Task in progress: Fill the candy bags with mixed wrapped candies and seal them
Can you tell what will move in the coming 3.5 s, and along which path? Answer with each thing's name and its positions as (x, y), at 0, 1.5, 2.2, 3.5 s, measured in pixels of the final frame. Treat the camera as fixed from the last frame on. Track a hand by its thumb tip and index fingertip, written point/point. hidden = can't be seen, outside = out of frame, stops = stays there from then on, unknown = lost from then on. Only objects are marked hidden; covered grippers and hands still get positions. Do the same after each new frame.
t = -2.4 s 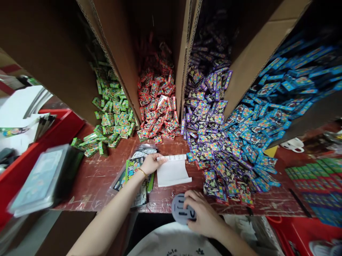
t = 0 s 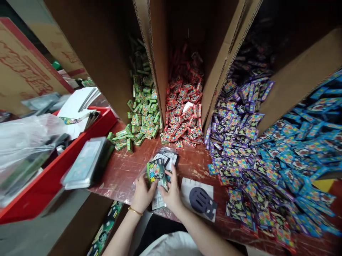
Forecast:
green and black printed candy bag: (157, 182) (197, 203) (206, 219) (193, 223)
left hand: (156, 180)/(148, 173) (193, 173)/(185, 167) (209, 210)/(206, 184) (196, 186)/(196, 188)

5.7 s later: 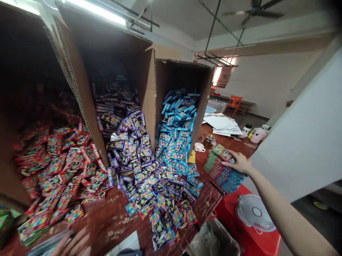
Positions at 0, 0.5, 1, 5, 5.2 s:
small colorful printed card: (227, 156) (228, 158) (168, 202) hidden hidden
right hand: (223, 161)/(228, 150) (224, 165)/(227, 155) (163, 203)/(163, 198) outside outside

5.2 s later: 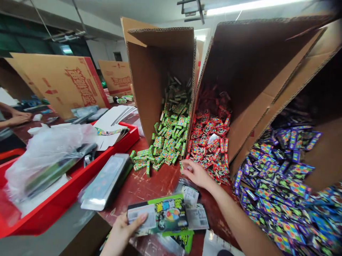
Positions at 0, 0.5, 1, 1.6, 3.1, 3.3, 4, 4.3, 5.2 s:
green and black printed candy bag: (157, 215) (159, 200) (208, 216) (221, 227) (218, 239) (212, 233) outside outside (236, 254)
green wrapped candy: (185, 166) (203, 175) (271, 222) (276, 236) hidden hidden hidden hidden hidden
red wrapped candy: hidden hidden hidden hidden (228, 170) (223, 166) (243, 212) (252, 226) hidden
left hand: (149, 215)/(152, 213) (154, 204)/(153, 201) (206, 218)/(203, 214) (221, 230)/(216, 227) (213, 211)/(212, 218) (205, 202)/(206, 207) (233, 230)/(236, 227) (239, 237)/(241, 233) (234, 221)/(236, 220)
right hand: (182, 173)/(180, 169) (207, 168)/(208, 165) (269, 208)/(267, 205) (266, 231)/(268, 224) (225, 183)/(224, 177) (222, 171)/(223, 161) (248, 213)/(242, 200) (253, 224)/(242, 214) (251, 217)/(249, 226)

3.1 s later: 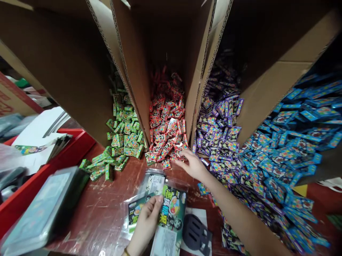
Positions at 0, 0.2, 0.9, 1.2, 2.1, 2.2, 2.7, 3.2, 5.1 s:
green and black printed candy bag: (169, 220) (166, 217) (178, 241) (182, 248) (181, 228) (183, 229) (175, 228) (172, 231) hidden
red wrapped candy: (179, 153) (178, 149) (186, 188) (190, 198) hidden hidden hidden hidden hidden
purple wrapped candy: hidden hidden hidden hidden hidden hidden (188, 156) (198, 170) hidden
left hand: (164, 198)/(167, 202) (159, 192)/(162, 194) (177, 209)/(183, 203) (182, 213)/(187, 206) (179, 200)/(185, 196) (180, 202)/(185, 199) (170, 204)/(173, 201) (167, 206)/(170, 201) unknown
right hand: (177, 165)/(177, 160) (178, 154)/(178, 145) (190, 187)/(187, 177) (192, 196)/(186, 190) (191, 190)/(192, 198) (192, 172)/(193, 176) (194, 160)/(197, 151) (201, 169)/(199, 162) (265, 166)/(266, 163)

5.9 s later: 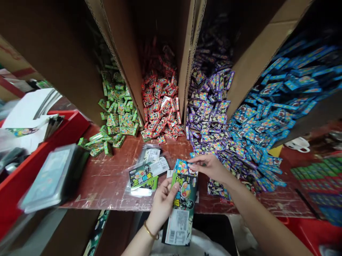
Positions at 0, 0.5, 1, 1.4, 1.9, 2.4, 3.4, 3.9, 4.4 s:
green and black printed candy bag: (180, 209) (179, 208) (174, 205) stops
blue wrapped candy: (185, 169) (183, 169) (173, 172) hidden hidden hidden hidden hidden hidden
left hand: (180, 184)/(181, 180) (178, 184)/(179, 182) (172, 184)/(167, 170) (169, 181)/(168, 179) (171, 181)/(171, 180) (174, 177)/(176, 180) (170, 175)/(169, 177) stops
right hand: (190, 166)/(187, 163) (188, 166)/(185, 163) (181, 176)/(177, 175) (179, 180)/(177, 177) (176, 181)/(176, 179) (181, 179)/(180, 179) (187, 174)/(188, 168) (186, 170)/(185, 170) (182, 170)/(182, 159)

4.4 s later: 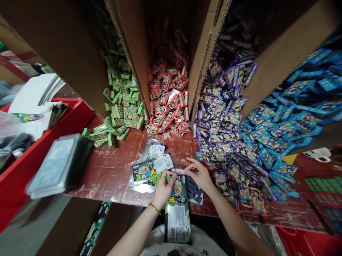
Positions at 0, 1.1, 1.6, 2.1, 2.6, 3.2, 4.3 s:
green and black printed candy bag: (177, 208) (173, 184) (190, 217) (181, 216) (178, 220) (179, 217) (184, 214)
left hand: (176, 174)/(174, 176) (158, 167)/(147, 156) (192, 203)/(185, 174) (179, 184)/(173, 181) (176, 183)/(178, 183) (178, 187)/(179, 182) (188, 184)/(184, 181)
right hand: (188, 170)/(187, 159) (196, 196)/(197, 167) (205, 172)/(207, 157) (192, 189)/(198, 177) (187, 182)/(192, 165) (187, 187)/(187, 172) (195, 175)/(195, 178)

